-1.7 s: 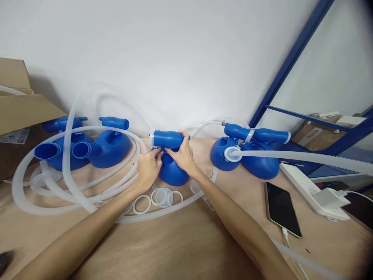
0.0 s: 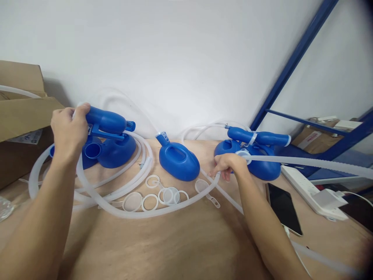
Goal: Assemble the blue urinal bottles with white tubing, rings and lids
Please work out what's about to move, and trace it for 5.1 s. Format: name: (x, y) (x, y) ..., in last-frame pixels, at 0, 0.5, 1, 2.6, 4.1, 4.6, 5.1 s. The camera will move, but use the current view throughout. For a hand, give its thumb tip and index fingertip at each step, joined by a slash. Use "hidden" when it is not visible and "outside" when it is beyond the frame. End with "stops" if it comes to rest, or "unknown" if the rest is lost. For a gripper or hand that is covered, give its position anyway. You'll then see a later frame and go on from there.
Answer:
blue funnel attachment with handle: (107, 121) (128, 122) (156, 128) hidden (165, 143) stops
long white corrugated tube: (108, 207) (109, 206) (115, 210) (131, 219) (119, 228) (118, 230) (109, 237)
left hand: (84, 103)/(83, 118) (111, 108)/(109, 115) (136, 114)/(137, 121) unknown
right hand: (203, 164)/(215, 162) (208, 145)/(208, 133) (195, 139)/(188, 128) (212, 127)/(211, 153) (198, 140)/(194, 133) (193, 144)/(192, 132) (189, 147)/(186, 131)

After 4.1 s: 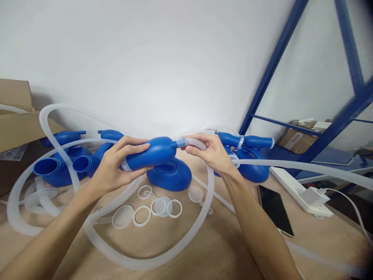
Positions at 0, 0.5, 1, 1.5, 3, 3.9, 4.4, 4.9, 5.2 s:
blue urinal bottle: (170, 176) (170, 176) (170, 176) (170, 176) (173, 176) (193, 143) (175, 156) (189, 146) (195, 157)
blue funnel attachment with handle: (153, 153) (154, 154) (154, 152) (155, 152) (160, 153) (203, 116) (178, 121) (196, 114) (191, 133)
long white corrugated tube: (102, 246) (101, 248) (91, 256) (81, 262) (118, 236) (137, 203) (134, 219) (121, 205) (140, 213)
left hand: (150, 165)/(152, 146) (150, 164)/(154, 148) (147, 161)/(154, 149) (149, 161)/(155, 148) (162, 158)/(155, 148) (137, 141)/(131, 132) (107, 150)/(95, 149) (82, 114)/(72, 101) (151, 145)/(150, 124)
right hand: (183, 148)/(180, 142) (179, 152)/(178, 141) (176, 156)/(173, 140) (175, 154)/(173, 143) (172, 166)/(168, 161) (204, 130)/(202, 137) (188, 136)/(188, 140) (201, 130)/(198, 135) (195, 144)/(196, 145)

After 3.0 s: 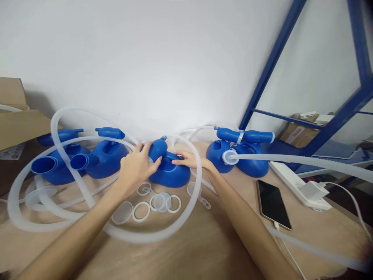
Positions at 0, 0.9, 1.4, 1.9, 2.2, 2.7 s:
blue urinal bottle: (171, 173) (191, 139) (172, 152) (187, 142) (194, 153) (189, 154)
blue funnel attachment with handle: (157, 149) (200, 112) (174, 116) (193, 109) (190, 129) (189, 132)
long white corrugated tube: (117, 232) (133, 200) (127, 217) (118, 202) (133, 211) (170, 212)
left hand: (160, 155)/(152, 144) (134, 138)/(127, 129) (104, 147)/(92, 147) (74, 111)/(63, 98) (147, 142)/(146, 120) (170, 165)/(169, 153)
right hand: (169, 162)/(166, 157) (202, 125)/(200, 133) (185, 132)/(185, 136) (199, 125)/(196, 131) (193, 140)/(194, 141) (188, 152)/(190, 146)

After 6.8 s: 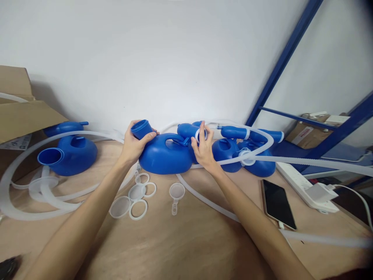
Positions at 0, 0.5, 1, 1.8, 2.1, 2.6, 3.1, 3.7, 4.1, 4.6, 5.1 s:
blue funnel attachment with handle: (188, 131) (183, 128) (200, 127) (170, 139) (170, 142) (172, 140) (198, 173) (192, 180) stops
white plastic ring: (201, 136) (196, 136) (221, 123) (190, 126) (189, 130) (190, 127) hidden hidden hidden (179, 172) (179, 172)
white plastic ring: (149, 190) (149, 190) (149, 190) (149, 190) (149, 190) (149, 190) (149, 190) (160, 187) (157, 190) (140, 142) (144, 142)
left hand: (157, 133)/(146, 124) (158, 135)/(143, 123) (160, 142)/(145, 132) (180, 154)/(177, 126) (177, 155)/(177, 125) (167, 142)/(159, 122) (150, 195)/(156, 189) (155, 195)/(170, 180) (159, 197)/(168, 185) (144, 143)/(141, 133) (153, 146)/(146, 136)
right hand: (192, 138)/(198, 120) (188, 141)/(186, 123) (215, 125)/(220, 101) (196, 124)/(177, 110) (193, 127)/(175, 116) (182, 129)/(180, 117) (185, 162)/(184, 158) (174, 174)/(165, 146) (172, 180)/(163, 145) (169, 166)/(166, 144) (164, 159)/(160, 144)

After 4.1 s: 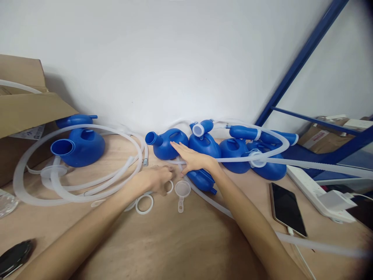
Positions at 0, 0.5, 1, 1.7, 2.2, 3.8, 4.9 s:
blue funnel attachment with handle: (202, 180) (202, 180) (202, 180) (202, 180) (201, 181) (181, 180) (179, 173)
white plastic ring: hidden (185, 170) (185, 170) (185, 170) (187, 173) (163, 174) (142, 172)
white plastic ring: (167, 187) (150, 138) (153, 138) (151, 138) (144, 136) stops
translucent lid with strap: (183, 189) (183, 189) (183, 189) (183, 189) (183, 189) (163, 172) (139, 171)
left hand: (165, 193)/(174, 182) (152, 139)/(149, 129) (161, 142)/(153, 132) (161, 142)/(159, 129) (163, 174)/(164, 167) (180, 152)/(184, 131) (160, 134)/(170, 107)
right hand: (178, 178)/(170, 142) (175, 163)/(173, 141) (170, 156)/(167, 141) (169, 150)/(166, 142) (189, 185)/(184, 169) (168, 156)/(159, 143) (183, 145)/(173, 157)

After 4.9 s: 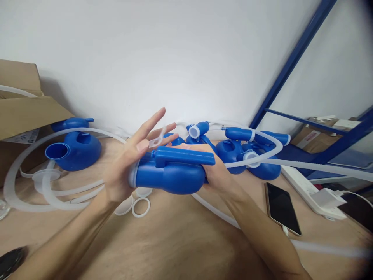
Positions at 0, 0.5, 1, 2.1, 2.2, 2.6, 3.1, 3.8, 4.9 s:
blue funnel attachment with handle: (172, 173) (171, 159) (170, 162) (173, 163) (172, 164) (174, 167) (179, 167) (212, 170) (209, 179)
white plastic ring: (136, 173) hidden hidden hidden hidden hidden hidden (197, 171) (199, 185)
translucent lid with strap: (133, 173) (145, 152) (147, 154) (157, 153) (157, 153) (157, 156) (166, 156) (196, 172) (198, 186)
left hand: (152, 136)/(163, 109) (165, 142)/(171, 129) (162, 145)/(163, 151) (171, 145)/(164, 156) (169, 145)/(163, 156) (170, 149)/(170, 154) (169, 153)/(175, 153) (149, 193)/(149, 180) unknown

